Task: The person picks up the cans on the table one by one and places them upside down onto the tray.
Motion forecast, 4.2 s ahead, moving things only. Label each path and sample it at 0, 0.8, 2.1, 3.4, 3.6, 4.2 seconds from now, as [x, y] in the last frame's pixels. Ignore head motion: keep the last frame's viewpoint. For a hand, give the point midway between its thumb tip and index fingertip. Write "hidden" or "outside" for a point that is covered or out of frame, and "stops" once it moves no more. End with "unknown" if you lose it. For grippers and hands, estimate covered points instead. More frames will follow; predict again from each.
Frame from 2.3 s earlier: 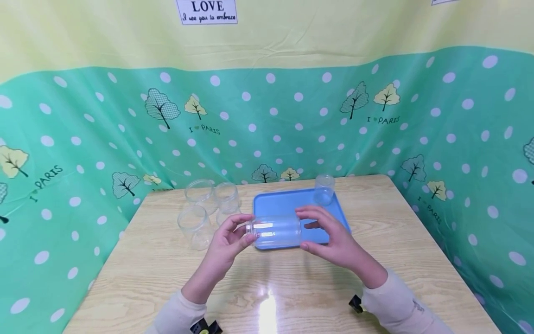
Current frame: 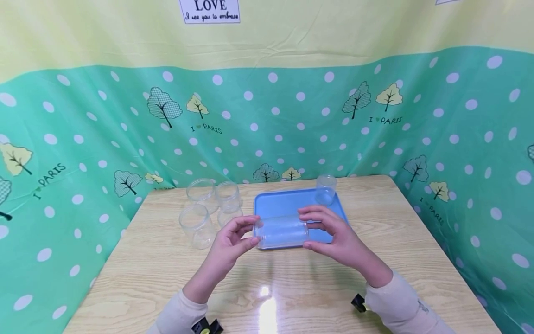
slim clear plastic jar: [281, 231] [285, 230] [312, 213] [332, 209] stops
left hand: [255, 233] [251, 232] [260, 244] [260, 248] [260, 248] [261, 252]
right hand: [300, 234] [304, 228] [324, 207] [331, 202] [329, 202] [325, 205]

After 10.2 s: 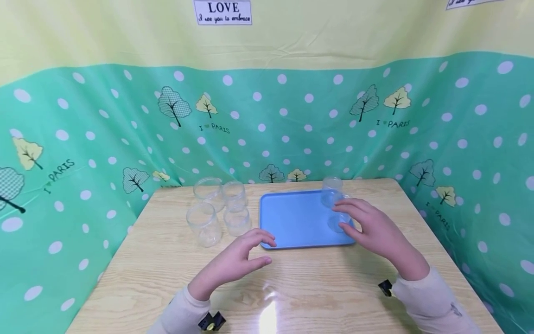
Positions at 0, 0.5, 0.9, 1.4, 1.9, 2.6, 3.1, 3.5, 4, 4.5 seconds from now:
left hand: [271, 257] [273, 259] [271, 254] [262, 245] [251, 237] [231, 222] [217, 218] [211, 215] [208, 218] [208, 221]
right hand: [335, 219] [329, 225] [330, 225] [328, 226] [328, 227] [328, 228] stops

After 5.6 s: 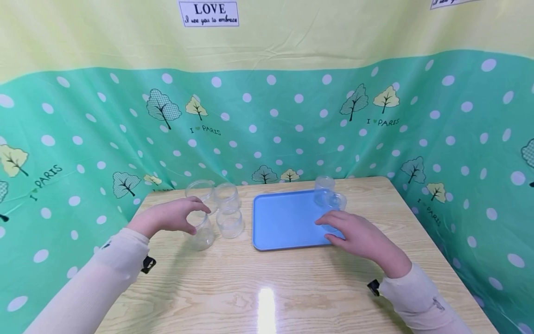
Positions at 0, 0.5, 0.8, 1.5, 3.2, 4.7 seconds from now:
wide clear plastic jar: [198, 228] [197, 227] [196, 227] [192, 227] [215, 221] [231, 219]
left hand: [199, 225] [196, 223] [194, 221] [187, 219] [206, 223] [214, 221]

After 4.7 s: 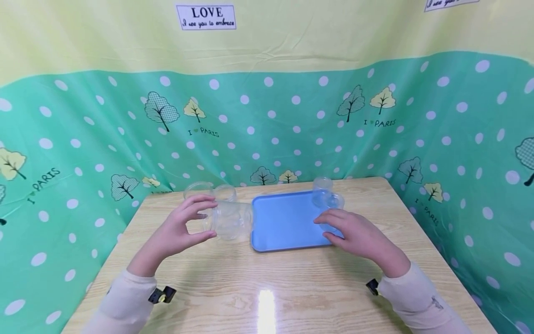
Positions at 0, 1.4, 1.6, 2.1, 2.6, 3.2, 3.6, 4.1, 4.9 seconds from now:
wide clear plastic jar: [229, 220] [246, 227] [247, 229] [256, 232] [260, 232] [260, 230] [262, 232] [263, 233] [266, 236]
left hand: [212, 222] [223, 231] [224, 233] [231, 237] [237, 237] [235, 236] [236, 237] [237, 238] [241, 242]
right hand: [317, 232] [317, 229] [316, 230] [313, 227] [308, 227] [296, 230] [286, 232] [278, 238] [280, 240]

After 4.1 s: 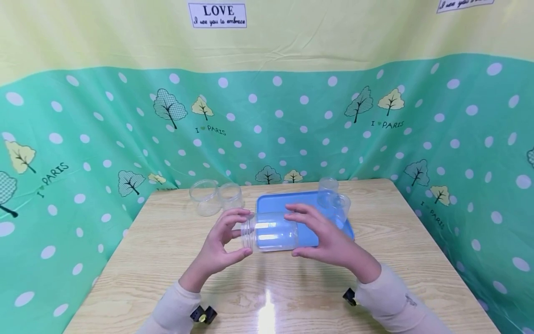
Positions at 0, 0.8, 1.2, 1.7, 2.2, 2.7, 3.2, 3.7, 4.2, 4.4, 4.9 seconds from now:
wide clear plastic jar: [270, 232] [274, 234] [275, 234] [278, 234] [280, 232] [285, 226] [289, 220] [294, 210] [299, 195] [302, 190] [305, 183]
left hand: [245, 237] [249, 240] [250, 240] [252, 241] [251, 239] [250, 236] [252, 239] [255, 242] [257, 244] stops
right hand: [286, 237] [288, 240] [291, 239] [293, 239] [297, 237] [302, 230] [307, 226] [312, 218] [315, 200] [316, 195] [316, 185]

